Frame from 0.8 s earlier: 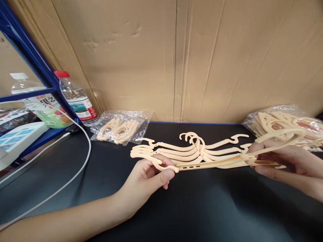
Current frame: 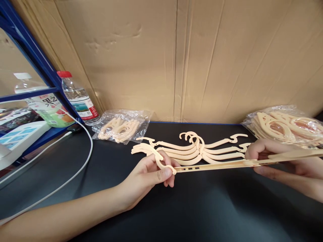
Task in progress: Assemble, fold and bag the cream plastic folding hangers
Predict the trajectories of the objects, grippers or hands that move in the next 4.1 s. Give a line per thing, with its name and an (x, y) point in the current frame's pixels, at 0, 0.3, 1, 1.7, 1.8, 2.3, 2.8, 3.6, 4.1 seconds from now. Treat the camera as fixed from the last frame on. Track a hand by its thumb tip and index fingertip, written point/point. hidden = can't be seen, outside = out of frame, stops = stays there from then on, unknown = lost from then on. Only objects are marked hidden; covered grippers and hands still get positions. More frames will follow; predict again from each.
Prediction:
cream plastic folding hanger: (250, 163) (249, 164) (243, 162) (244, 162) (243, 161) (234, 162) (218, 147) (205, 160) (205, 156)
cream plastic hanger end piece: (157, 157) (158, 157) (159, 159) (160, 159) (161, 159) (155, 158) (149, 157) (146, 172) (147, 157)
left hand: (175, 170)/(170, 172) (174, 172)/(167, 172) (173, 175)/(167, 174) (175, 175)/(167, 175) (176, 175)/(167, 174) (173, 174)/(162, 173) (171, 163)/(160, 166) (182, 228)/(196, 201) (182, 219)/(194, 187)
right hand: (252, 164)/(252, 165) (251, 162)/(251, 165) (249, 168)/(244, 162) (249, 169)/(245, 161) (248, 169)/(248, 164) (243, 172)/(242, 166) (239, 167)/(236, 159) (230, 170)/(228, 171) (223, 165)/(215, 154)

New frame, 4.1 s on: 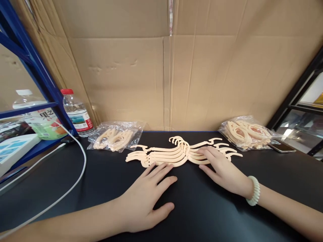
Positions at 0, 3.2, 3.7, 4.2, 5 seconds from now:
cream plastic folding hanger: (187, 157) (181, 146) (181, 146) (181, 146) (185, 146)
cream plastic hanger end piece: (141, 160) hidden hidden hidden (144, 151)
left hand: (170, 206)/(179, 181) (155, 163)/(161, 146) (153, 161)/(157, 146) (156, 169)/(166, 161) (155, 167)/(161, 163)

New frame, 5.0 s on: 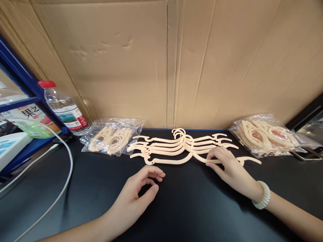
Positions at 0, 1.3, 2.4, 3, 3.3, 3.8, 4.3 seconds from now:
cream plastic folding hanger: (192, 154) (185, 157) (182, 196) (179, 192) stops
cream plastic hanger end piece: (144, 157) (149, 164) (158, 166) (169, 174) (171, 174) (173, 179) (169, 175)
left hand: (157, 184)/(163, 178) (154, 166)/(157, 166) (162, 171)/(154, 154) (169, 183)/(165, 158) (169, 186)/(166, 156) (168, 187)/(167, 159) (169, 182)/(170, 167)
right hand: (209, 160)/(209, 163) (227, 156)/(218, 151) (204, 172)/(205, 160) (195, 205)/(178, 187) (194, 204)/(177, 184) (198, 213)/(178, 186) (199, 221)/(179, 191)

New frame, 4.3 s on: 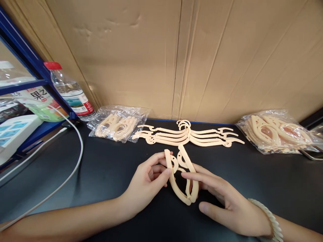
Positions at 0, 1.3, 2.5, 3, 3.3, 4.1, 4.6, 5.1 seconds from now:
cream plastic folding hanger: (183, 177) (175, 170) stops
cream plastic folding hanger: (189, 140) (189, 140) (205, 123) (187, 143) (183, 141) stops
left hand: (174, 169)/(174, 155) (158, 163)/(166, 155) (153, 151)/(151, 134) (157, 161)/(165, 147) (155, 156)/(161, 153) (156, 156)/(161, 153) (155, 154)/(160, 154) (154, 153)/(156, 153)
right hand: (201, 205)/(184, 177) (222, 147)/(213, 140) (225, 144)/(226, 143) (215, 160)/(209, 153) (222, 151)/(216, 148) (226, 151)/(217, 148) (214, 158)/(209, 147) (219, 152)/(217, 148)

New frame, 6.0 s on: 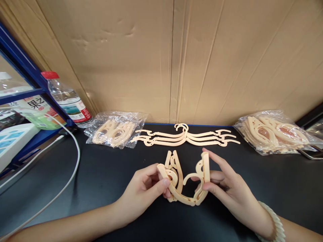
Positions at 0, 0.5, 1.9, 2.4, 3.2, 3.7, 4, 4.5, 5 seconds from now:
cream plastic folding hanger: (190, 190) (185, 187) (186, 179) (187, 181) (188, 183) (195, 176) (193, 175) (190, 174) (190, 174)
left hand: (173, 178)/(168, 188) (173, 178)/(170, 187) (173, 192)/(183, 176) (173, 195)/(186, 179) (168, 201)/(179, 166) (166, 206)/(188, 191) (167, 206)/(188, 193) (163, 202)/(184, 185) (163, 202)/(185, 195)
right hand: (204, 180)/(205, 155) (204, 196)/(191, 193) (205, 209)/(192, 188) (205, 212)/(189, 190) (205, 211)/(187, 182) (200, 191)/(188, 165) (197, 194)/(187, 170) (200, 193)/(187, 169) (199, 189)/(187, 164)

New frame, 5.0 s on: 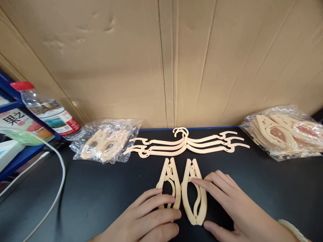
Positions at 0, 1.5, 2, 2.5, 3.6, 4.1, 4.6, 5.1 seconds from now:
cream plastic folding hanger: (186, 147) (186, 141) (189, 138) (182, 152) (183, 160) (186, 168) (192, 204) (183, 209)
left hand: (161, 240)/(189, 234) (156, 227)/(173, 232) (138, 188)/(130, 159) (150, 197)/(152, 183) (148, 190)/(151, 185) (149, 196)/(148, 196) (166, 230)/(161, 237) (169, 232)/(169, 226)
right hand: (206, 216)/(190, 182) (233, 157)/(235, 157) (258, 171)/(256, 167) (245, 186)/(234, 175) (250, 184)/(232, 169) (261, 193)/(245, 163) outside outside

